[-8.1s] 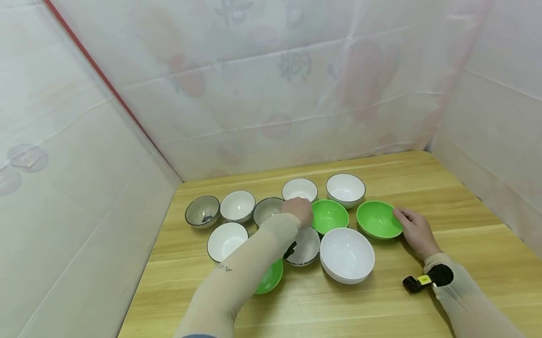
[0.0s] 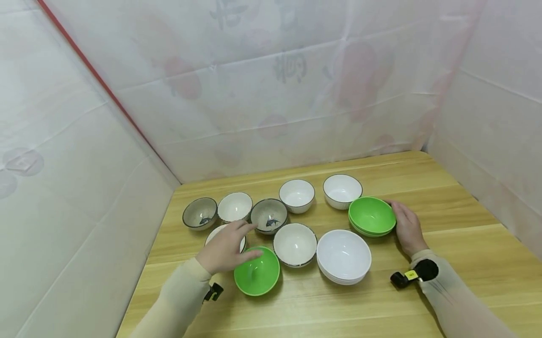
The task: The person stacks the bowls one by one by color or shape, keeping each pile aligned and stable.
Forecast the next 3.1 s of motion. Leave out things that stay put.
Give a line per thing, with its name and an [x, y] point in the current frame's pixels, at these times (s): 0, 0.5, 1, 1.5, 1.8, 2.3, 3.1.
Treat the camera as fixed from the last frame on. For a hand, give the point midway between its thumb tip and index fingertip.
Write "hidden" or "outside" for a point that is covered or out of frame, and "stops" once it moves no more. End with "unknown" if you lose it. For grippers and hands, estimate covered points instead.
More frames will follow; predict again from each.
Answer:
green plastic bowl: [257, 271] [260, 270] [259, 271] [259, 271] [259, 271] [258, 269] [269, 241]

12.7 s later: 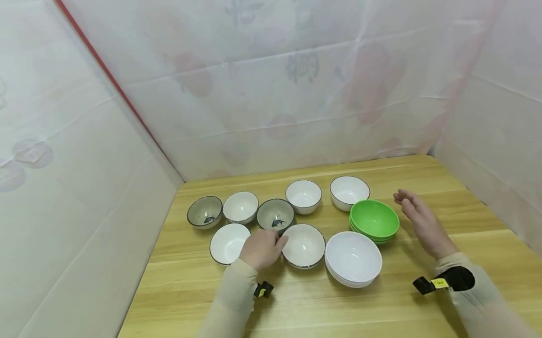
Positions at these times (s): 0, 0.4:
left hand: [285, 244] [250, 222]
right hand: [408, 199] [371, 206]

